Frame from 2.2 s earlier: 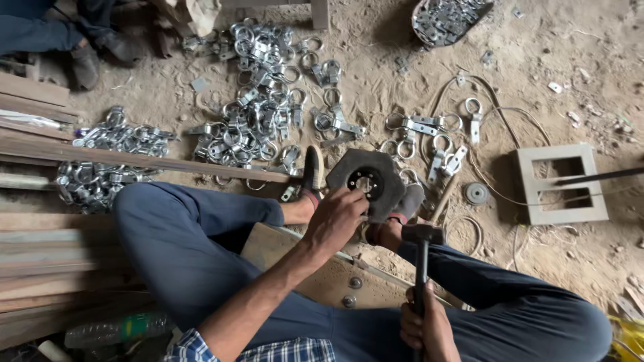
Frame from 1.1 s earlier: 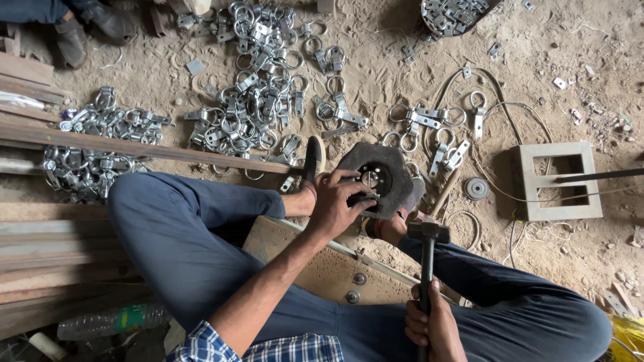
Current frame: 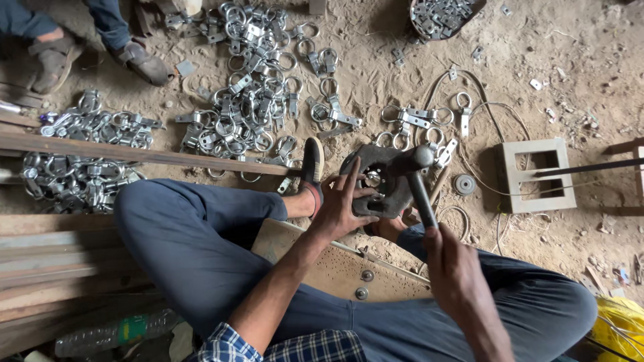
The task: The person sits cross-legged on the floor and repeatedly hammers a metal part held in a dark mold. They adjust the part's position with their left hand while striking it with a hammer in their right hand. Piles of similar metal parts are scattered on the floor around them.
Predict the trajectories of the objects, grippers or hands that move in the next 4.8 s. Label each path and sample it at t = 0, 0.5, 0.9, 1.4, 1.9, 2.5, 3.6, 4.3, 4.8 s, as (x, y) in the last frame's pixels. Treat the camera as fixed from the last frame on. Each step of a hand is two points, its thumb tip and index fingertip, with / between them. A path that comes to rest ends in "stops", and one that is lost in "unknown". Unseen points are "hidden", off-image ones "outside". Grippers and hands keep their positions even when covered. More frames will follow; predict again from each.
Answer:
hammer: (419, 191) (408, 204) (430, 187) (450, 178) (462, 180) (441, 190) (437, 257) (434, 256) (417, 236)
left hand: (376, 221)/(355, 161) (376, 223)/(358, 160) (374, 223)/(370, 198) (374, 223)/(369, 197) (375, 227)/(369, 200) (373, 227)/(368, 201) (384, 199)/(380, 182) (375, 215)/(378, 207) (375, 228)/(368, 175)
right hand: (432, 234)/(426, 247) (416, 239)/(411, 241) (441, 230)/(432, 252) (449, 227)/(434, 247) (455, 234)/(434, 249) (432, 232)/(423, 254) (451, 287)/(436, 301) (445, 286)/(429, 308) (428, 277)/(424, 284)

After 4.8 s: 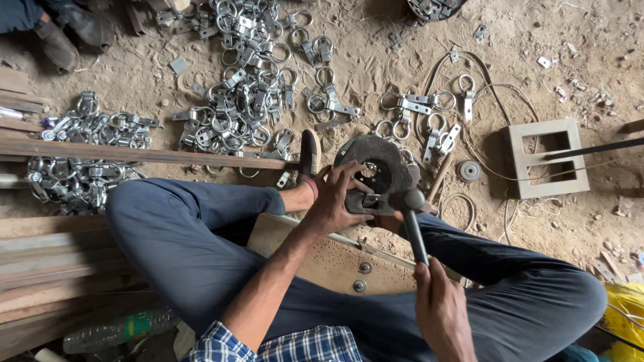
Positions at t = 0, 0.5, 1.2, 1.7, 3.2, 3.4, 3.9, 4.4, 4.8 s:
hammer: (414, 226) (453, 210) (424, 200) (460, 202) (494, 193) (399, 217) (404, 217) (455, 206) (513, 207)
small metal bracket: (370, 200) (374, 198) (381, 198) (371, 202) (381, 200) (376, 202) (378, 201) (376, 188) (376, 190)
left hand: (372, 219)/(363, 165) (372, 219)/(362, 169) (375, 221)/(361, 175) (371, 223)/(361, 182) (377, 224)/(366, 180) (376, 229)/(366, 176) (381, 221)/(369, 177) (378, 210)/(365, 170) (378, 211)/(364, 167)
right hand: (425, 267)/(422, 274) (437, 256)/(435, 260) (430, 243)/(431, 255) (461, 251)/(449, 259) (461, 247)/(454, 249) (406, 255)/(408, 256) (407, 251)/(407, 258) (423, 250)/(420, 243) (469, 260)/(453, 267)

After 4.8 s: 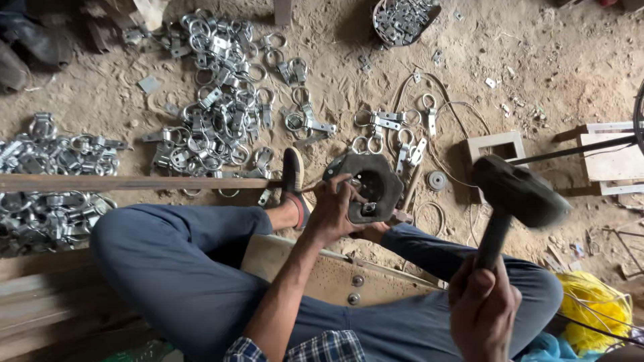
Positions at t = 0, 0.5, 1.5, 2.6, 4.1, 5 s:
hammer: (503, 216) (507, 207) (502, 217) (443, 260) (419, 146) (440, 146)
small metal bracket: (369, 207) (375, 207) (369, 215) (364, 153) (377, 157) (377, 168)
left hand: (372, 227)/(357, 185) (379, 229)/(357, 175) (379, 235)/(358, 187) (377, 169)/(365, 149) (371, 179)/(369, 152) (371, 188)/(367, 162)
right hand: (471, 268)/(454, 276) (488, 268)/(472, 270) (464, 272)/(453, 280) (455, 295)/(439, 312) (435, 153)/(437, 179) (449, 165)/(442, 191)

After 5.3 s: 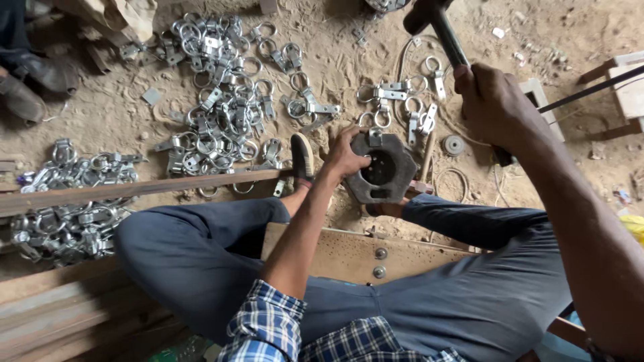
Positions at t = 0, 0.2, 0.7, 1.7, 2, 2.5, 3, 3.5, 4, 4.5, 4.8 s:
hammer: (448, 42) (401, 116) (415, 125) (420, 106) (441, 85) (402, 145) (395, 151) (411, 147) (408, 157) (414, 146) (427, 136)
right hand: (462, 81)/(462, 107) (416, 131)/(420, 143) (433, 133)/(442, 153) (442, 110)/(445, 135) (451, 121)/(440, 140) (411, 176)/(411, 186) (406, 175)/(410, 185) (417, 183)/(419, 183) (416, 185)/(418, 175) (419, 183)/(425, 153) (425, 178)/(432, 147)

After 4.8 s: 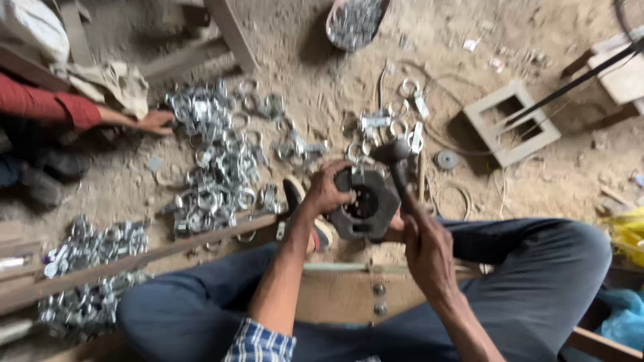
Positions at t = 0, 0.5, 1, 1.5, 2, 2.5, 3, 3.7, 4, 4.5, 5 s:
hammer: (399, 176) (404, 166) (404, 194) (402, 199) (403, 200) (406, 206) (405, 203) (410, 205) (429, 211) (438, 193) (433, 106)
small metal bracket: (357, 177) (355, 175) (353, 184) (353, 229) (353, 220) stops
left hand: (351, 195)/(352, 162) (350, 194)/(348, 162) (340, 185)/(338, 176) (347, 221)/(348, 205) (351, 251)/(341, 199) (353, 236)/(340, 200) (352, 237)/(334, 204) (343, 228)/(313, 178) (348, 228)/(315, 179) (343, 228)/(313, 181) (342, 230)/(325, 191)
right hand: (406, 218)/(406, 188) (413, 213)/(416, 178) (410, 227)/(413, 199) (410, 226)/(412, 201) (410, 227)/(412, 204) (411, 229)/(414, 208) (411, 228)/(412, 208) (415, 219)/(410, 208) (436, 221)/(432, 220) (444, 205)/(443, 187) (439, 135)/(439, 110)

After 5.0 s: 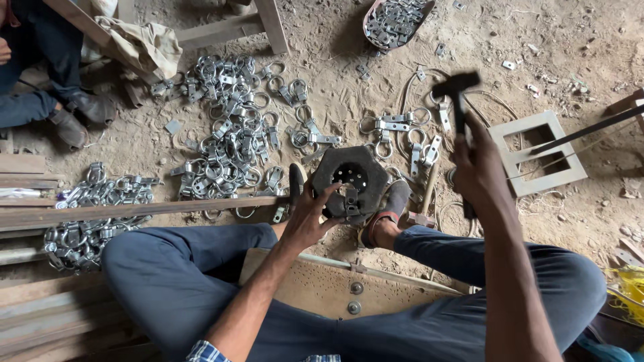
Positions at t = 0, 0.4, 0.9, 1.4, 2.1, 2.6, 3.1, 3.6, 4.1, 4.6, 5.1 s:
hammer: (459, 113) (387, 127) (450, 204) (447, 204) (462, 201) (438, 190) (394, 195) (391, 196) (396, 218) (398, 201) (398, 205)
short steel punch: hidden hidden (345, 320) (333, 258) (353, 186) (358, 192) (370, 196) (359, 189) (357, 193) (362, 183) (361, 188)
left hand: (346, 222)/(337, 180) (343, 226)/(317, 177) (341, 320)/(339, 306) (339, 270)/(341, 265) (358, 194)/(369, 186) (366, 203)/(363, 186) (374, 206)/(370, 194) (370, 201)/(362, 191) (367, 208)/(359, 194) (368, 202)/(365, 190) (368, 208)/(362, 195)
right hand: (459, 143)/(465, 117) (402, 140)/(390, 128) (449, 221)/(454, 204) (445, 221)/(451, 204) (466, 217)/(469, 200) (446, 230)/(450, 204) (403, 231)/(410, 198) (409, 214)/(406, 195) (431, 188)/(429, 174) (376, 204)/(377, 194) (345, 201)/(350, 194)

